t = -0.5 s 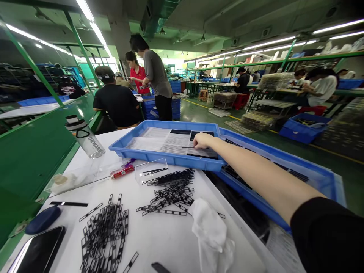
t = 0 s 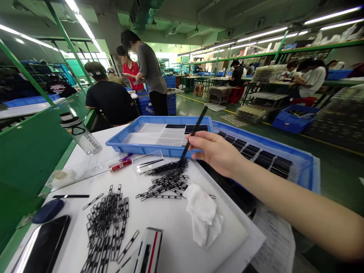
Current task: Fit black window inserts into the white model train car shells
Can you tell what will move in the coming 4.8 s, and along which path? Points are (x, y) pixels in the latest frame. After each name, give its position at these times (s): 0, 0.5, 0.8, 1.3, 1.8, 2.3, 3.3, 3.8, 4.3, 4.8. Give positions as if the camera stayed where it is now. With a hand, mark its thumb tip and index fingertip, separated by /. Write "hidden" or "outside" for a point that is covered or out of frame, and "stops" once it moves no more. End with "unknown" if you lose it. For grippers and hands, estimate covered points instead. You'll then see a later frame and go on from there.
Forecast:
long black window strip: (192, 136) outside outside outside outside outside outside outside outside outside
right hand: (186, 138)/(186, 139) outside/(185, 271) outside outside outside outside outside/(167, 253) outside outside outside

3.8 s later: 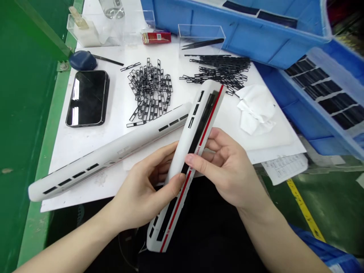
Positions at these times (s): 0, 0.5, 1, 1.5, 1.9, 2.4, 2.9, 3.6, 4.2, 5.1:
white train car shell with red stripe: (185, 167) (190, 158) (193, 159) (190, 166) (193, 165) (195, 163) (207, 183) (211, 218) (209, 209) (208, 218)
long black window strip: (200, 132) (201, 131) (197, 137) (189, 138) (193, 140) (195, 140) (198, 160) (195, 223) (200, 197) (208, 193)
left hand: (190, 177)/(193, 140) (192, 175)/(189, 139) (190, 176)/(189, 139) (189, 171)/(185, 137) (187, 172)/(188, 137) (189, 175)/(189, 139) (198, 197)/(199, 149) (202, 191)/(199, 144) (210, 192)/(202, 145) (207, 189)/(203, 145)
right hand: (184, 159)/(191, 139) (193, 146)/(192, 142) (201, 133)/(202, 127) (211, 102)/(208, 96) (227, 82)/(219, 87) (233, 76)/(221, 91) (216, 108)/(219, 117) (210, 219)/(200, 211) (226, 184)/(210, 170) (208, 191)/(217, 182)

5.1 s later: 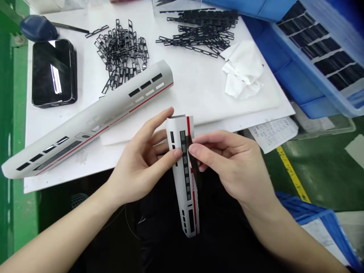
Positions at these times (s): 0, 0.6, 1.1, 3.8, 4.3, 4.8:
long black window strip: (194, 165) (188, 178) (191, 179) (66, 18) stops
right hand: (184, 154)/(191, 142) (184, 142)/(186, 140) (185, 151)/(188, 140) outside outside (238, 31)/(222, 15)

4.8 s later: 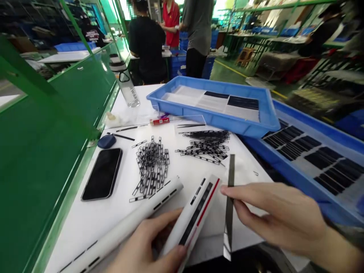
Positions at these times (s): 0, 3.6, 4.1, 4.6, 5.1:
white train car shell with red stripe: hidden (187, 237) (199, 267) outside outside
long black window strip: (229, 206) (196, 206) (205, 239) (204, 244) (202, 250)

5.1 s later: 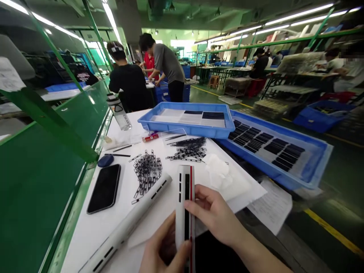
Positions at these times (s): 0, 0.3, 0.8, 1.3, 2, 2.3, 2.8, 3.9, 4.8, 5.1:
white train car shell with red stripe: (185, 224) (190, 233) (196, 233) (202, 235) (209, 266) (211, 270) outside (201, 265) (186, 235) (187, 231)
long black window strip: (187, 206) (192, 208) (199, 210) (202, 213) (207, 269) outside (201, 262) (186, 237) (173, 213) (174, 208)
right hand: (183, 201)/(185, 202) (186, 195)/(188, 193) (194, 186)/(194, 183) (196, 187)/(198, 195) (213, 257)/(196, 252) (217, 267)/(197, 250) outside outside (194, 255)/(194, 258) (197, 258)/(188, 252)

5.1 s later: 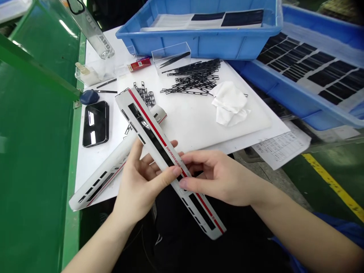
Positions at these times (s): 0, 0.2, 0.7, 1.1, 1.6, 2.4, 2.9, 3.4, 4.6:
white train car shell with red stripe: (171, 163) (171, 162) (183, 163) (174, 138) (212, 137) (187, 152) (176, 135) (170, 132) (178, 127)
long black window strip: (155, 140) (156, 142) (164, 136) (161, 124) hidden hidden hidden hidden hidden
small black window frame insert: hidden hidden hidden hidden hidden hidden hidden (152, 99) (161, 151)
left hand: (179, 164)/(162, 135) (179, 163)/(165, 139) (183, 157)/(170, 129) (191, 148)/(173, 119) (102, 127)/(176, 141) (161, 187)/(164, 156) (161, 169)/(159, 144) (158, 168)/(157, 140) (167, 167)/(161, 141)
right hand: (178, 185)/(170, 180) (177, 183)/(178, 182) (187, 173)/(177, 170) (189, 165)/(187, 166) (253, 139)/(227, 140) (223, 137)/(212, 143) (152, 96)/(144, 101) (154, 98)/(153, 104) (167, 144)/(166, 146)

